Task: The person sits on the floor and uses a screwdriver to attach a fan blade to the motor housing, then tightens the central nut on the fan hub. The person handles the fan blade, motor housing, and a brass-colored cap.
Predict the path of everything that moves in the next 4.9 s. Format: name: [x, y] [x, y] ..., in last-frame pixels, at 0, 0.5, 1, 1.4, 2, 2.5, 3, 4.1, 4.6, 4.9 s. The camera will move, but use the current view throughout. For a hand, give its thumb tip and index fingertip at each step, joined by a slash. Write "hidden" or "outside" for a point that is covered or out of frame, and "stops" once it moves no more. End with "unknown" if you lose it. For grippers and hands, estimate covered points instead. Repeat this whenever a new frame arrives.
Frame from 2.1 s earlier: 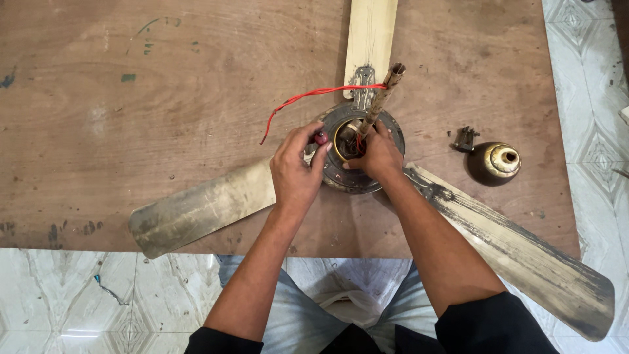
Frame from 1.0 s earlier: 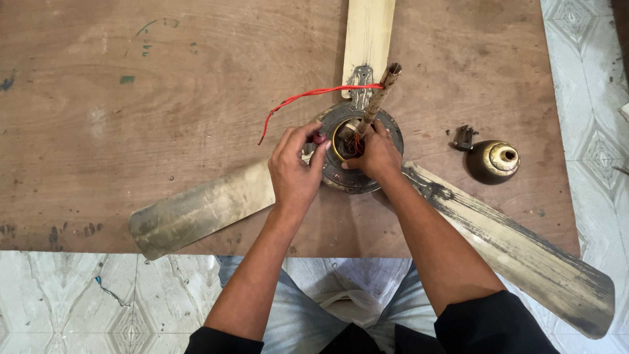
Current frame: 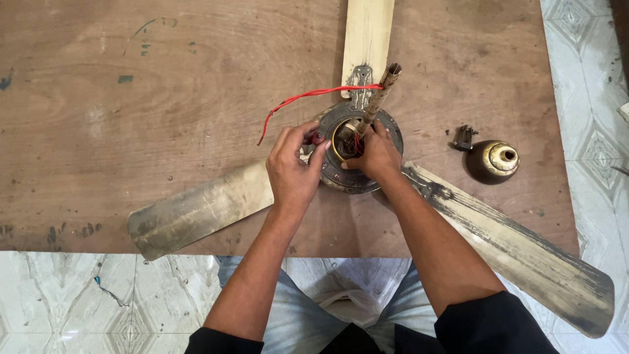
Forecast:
left hand: [327, 144]/[318, 124] [324, 144]/[319, 131] [330, 145]/[319, 132] [328, 146]/[320, 129] [333, 147]/[322, 133] [330, 146]/[319, 128] [333, 149]/[330, 132] [319, 131]/[325, 146] [335, 132]/[328, 142] [331, 139]/[310, 137]

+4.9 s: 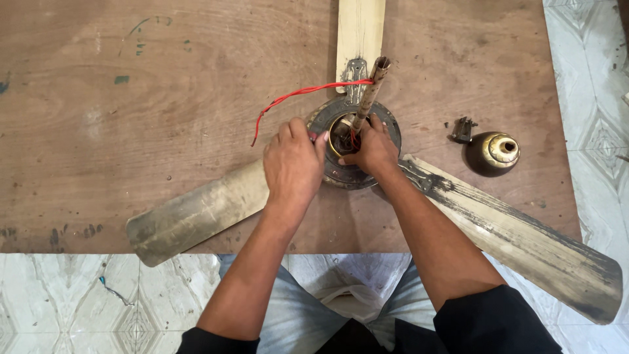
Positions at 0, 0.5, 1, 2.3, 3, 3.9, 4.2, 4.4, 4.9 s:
left hand: [327, 134]/[306, 132] [323, 139]/[306, 149] [329, 147]/[312, 143] [326, 154]/[314, 146] [313, 143]/[292, 131] [313, 154]/[295, 155] [317, 155]/[299, 155] [317, 156]/[300, 154] [323, 153]/[302, 154]

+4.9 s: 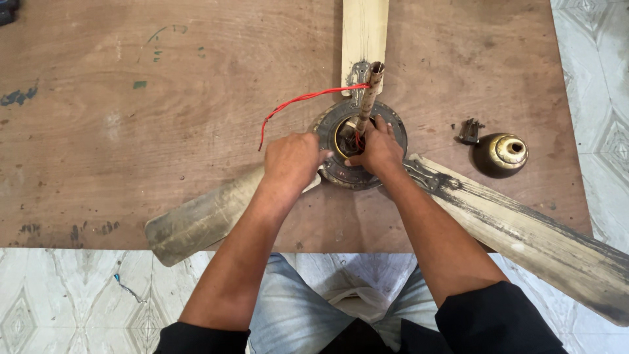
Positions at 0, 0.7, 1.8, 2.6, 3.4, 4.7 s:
left hand: [329, 153]/[309, 154] [325, 138]/[306, 143] [340, 148]/[315, 150] [329, 144]/[314, 142] [325, 152]/[311, 143] [324, 153]/[308, 155]

